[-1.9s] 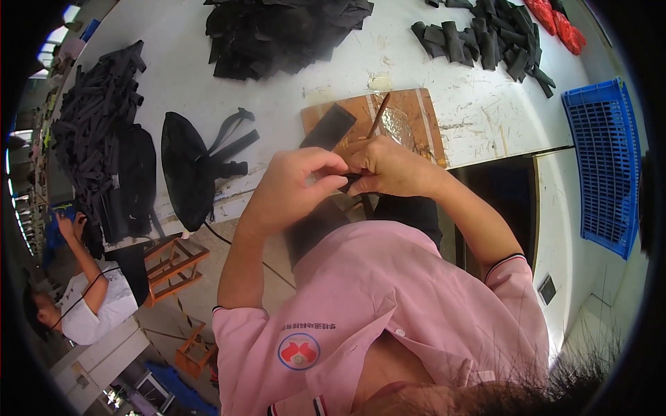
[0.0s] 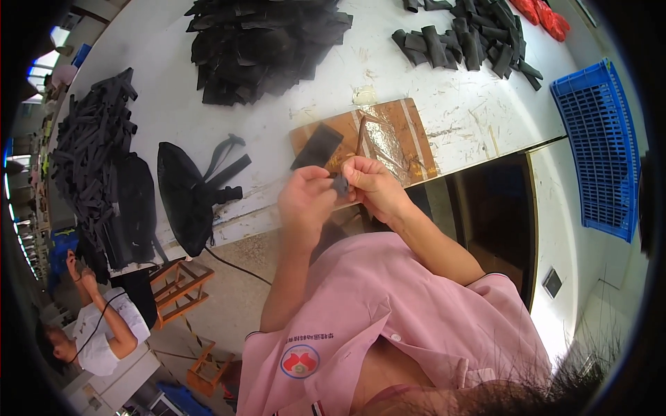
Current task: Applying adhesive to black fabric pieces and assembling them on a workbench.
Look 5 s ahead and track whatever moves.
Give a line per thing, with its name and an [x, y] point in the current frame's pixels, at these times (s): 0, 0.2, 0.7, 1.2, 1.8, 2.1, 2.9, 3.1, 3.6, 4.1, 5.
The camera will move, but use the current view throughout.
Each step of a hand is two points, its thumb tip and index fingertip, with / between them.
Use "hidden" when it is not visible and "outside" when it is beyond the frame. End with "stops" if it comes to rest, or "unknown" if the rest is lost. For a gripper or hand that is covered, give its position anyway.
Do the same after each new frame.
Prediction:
black fabric sleeve: [340, 185] [340, 187] [359, 161] [356, 139] [350, 139] [362, 131] [365, 135] [349, 139] [347, 134] [451, 63] [451, 63]
black fabric sleeve: [317, 149] [317, 149] hidden hidden hidden hidden hidden hidden hidden [298, 147] [315, 164]
left hand: [323, 191]/[315, 170] [342, 199]/[336, 176] [339, 138]/[352, 110] [336, 131]/[332, 110] [356, 141]/[355, 124] [379, 145]/[376, 135] [357, 129]/[358, 120] [317, 130]/[321, 121] [332, 122]/[334, 113] [297, 153]/[293, 152] [317, 167]/[319, 153]
right hand: [344, 173]/[345, 182] [349, 173]/[349, 180] [373, 110]/[372, 133] [373, 124]/[373, 138] [357, 153]/[372, 148] [360, 152]/[363, 151] [357, 152]/[366, 150] [358, 149]/[373, 148] [361, 149]/[380, 148] [554, 298]/[532, 292] [450, 210]/[451, 184]

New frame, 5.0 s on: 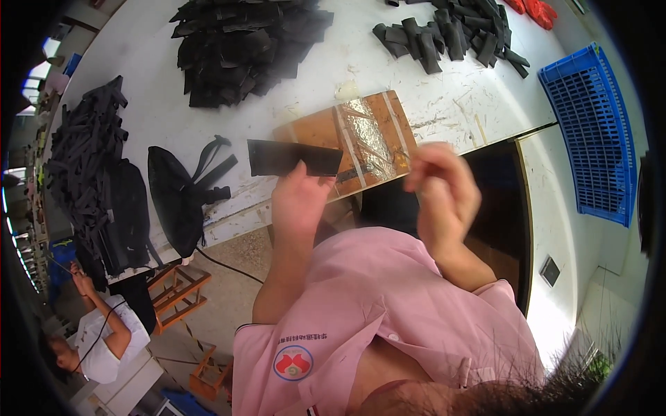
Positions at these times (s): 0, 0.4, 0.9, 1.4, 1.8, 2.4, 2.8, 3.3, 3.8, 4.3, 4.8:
black fabric sleeve: [295, 159] [310, 162] [337, 159] [329, 163] [305, 154] [328, 157] [344, 195] [328, 142] [331, 133] [322, 127] [340, 126]
left hand: [297, 162]/[299, 149] [311, 165]/[319, 152] [307, 180]/[303, 174] [323, 178]/[319, 178] [317, 173]/[307, 166] [311, 170]/[306, 158] [342, 205]/[341, 169] [309, 136]/[312, 120] [319, 133]/[324, 120] [305, 130]/[307, 123] [347, 126]/[344, 122]
right hand: [424, 192]/[424, 167] [333, 175]/[334, 171] [334, 171]/[348, 170] [331, 193]/[336, 176] [336, 173]/[334, 165] [333, 169]/[337, 177] [345, 164]/[345, 173] [337, 119]/[345, 125] [339, 119]/[345, 139] [332, 147]/[347, 133] [337, 143]/[341, 142]

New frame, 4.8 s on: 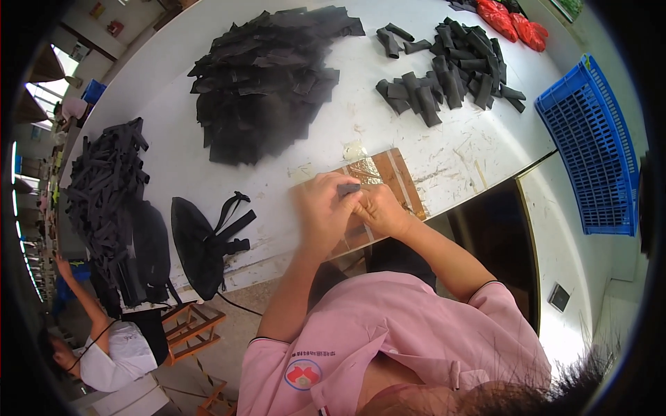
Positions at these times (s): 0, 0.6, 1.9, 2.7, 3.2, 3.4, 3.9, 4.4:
black fabric sleeve: [349, 190] [333, 199] hidden hidden hidden hidden hidden hidden
bunch of black fabric pieces: hidden hidden [244, 137] [253, 167] [300, 187] stops
black fabric sleeve: hidden hidden hidden hidden hidden hidden [303, 200] [359, 228]
left hand: [354, 192]/[351, 187] [309, 197]/[313, 188] [247, 138]/[242, 145] [263, 190]/[254, 185] [295, 200]/[286, 193] [288, 161]/[280, 160] [298, 195]/[294, 201] [340, 248]/[337, 238]
right hand: [346, 205]/[349, 203] [340, 211]/[356, 205] [373, 181]/[377, 180] [375, 176]/[379, 179] [374, 176]/[378, 177] [374, 177]/[377, 178] [372, 200]/[372, 205] [366, 222]/[357, 223]

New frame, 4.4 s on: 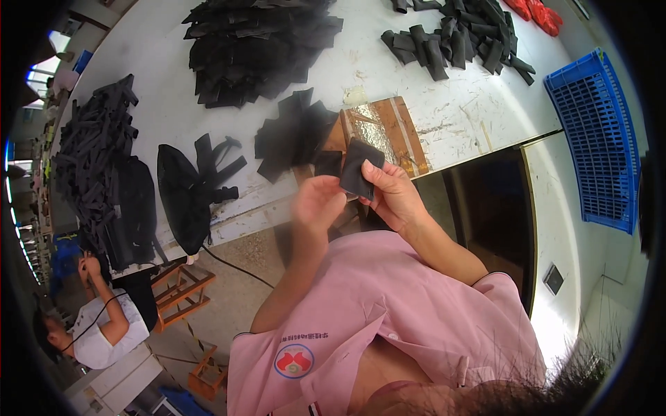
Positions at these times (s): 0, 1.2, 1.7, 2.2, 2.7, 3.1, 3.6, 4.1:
black fabric sleeve: [360, 170] [330, 168] [355, 153] [382, 174] [341, 163] [344, 157] [342, 136] [342, 135]
left hand: [338, 190]/[335, 180] [349, 187]/[345, 186] [346, 186]/[339, 166] [355, 197]/[356, 166] [347, 174]/[343, 164] [325, 152]/[324, 126] [334, 138]/[332, 118] [330, 136]/[332, 119]
right hand: [368, 163]/[358, 165] [350, 195]/[353, 176] [359, 172]/[357, 170] [371, 169]/[367, 171] [353, 165]/[360, 162] [349, 133]/[356, 143] [351, 125]/[353, 140] [342, 148]/[355, 138]

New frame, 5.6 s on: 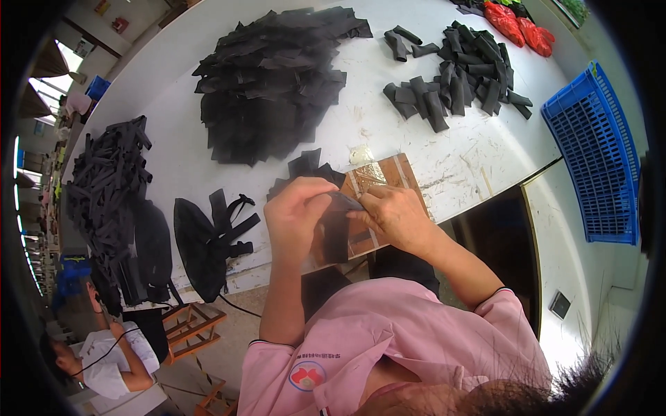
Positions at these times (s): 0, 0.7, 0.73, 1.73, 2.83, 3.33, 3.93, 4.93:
black fabric sleeve: [343, 204] [410, 100] stops
black fabric sleeve: [335, 237] [334, 226] [336, 226] [354, 231] [352, 230] [350, 238] [350, 221] [368, 256]
left hand: [331, 195]/[331, 189] [327, 232]/[315, 225] [329, 233]/[319, 227] [357, 244]/[349, 243] [341, 240]/[342, 239] [343, 242]/[343, 242] [341, 242]/[335, 239] [356, 267]/[357, 234]
right hand: [352, 219]/[371, 210] [381, 188]/[379, 206] [378, 206]/[378, 218] [361, 248]/[369, 243] [360, 247]/[363, 241] [358, 255]/[363, 243] [356, 241]/[355, 237] [368, 235]/[366, 241]

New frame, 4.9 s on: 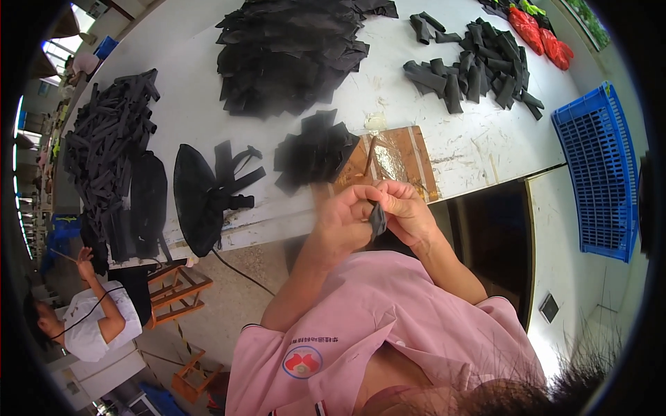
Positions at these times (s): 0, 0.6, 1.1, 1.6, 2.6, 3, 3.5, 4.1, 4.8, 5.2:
black fabric sleeve: [377, 218] [377, 184] [367, 158] [360, 150] [354, 151] [380, 155] [364, 152] [358, 162] hidden hidden
left hand: [367, 224]/[370, 191] [369, 184]/[367, 173] [351, 151]/[369, 134] [345, 148]/[357, 133] [341, 157]/[343, 150] [388, 161]/[384, 154] [334, 135]/[343, 133] [340, 144]/[345, 144] [305, 129]/[298, 129] [288, 127]/[285, 128]
right hand: [381, 194]/[378, 202] [383, 180]/[391, 179] [374, 138]/[377, 157] [369, 137]/[374, 157] [363, 166]/[382, 162] [371, 168]/[374, 166] [367, 168]/[380, 167] [363, 172]/[382, 171] [408, 164]/[401, 180] [354, 193]/[357, 189]

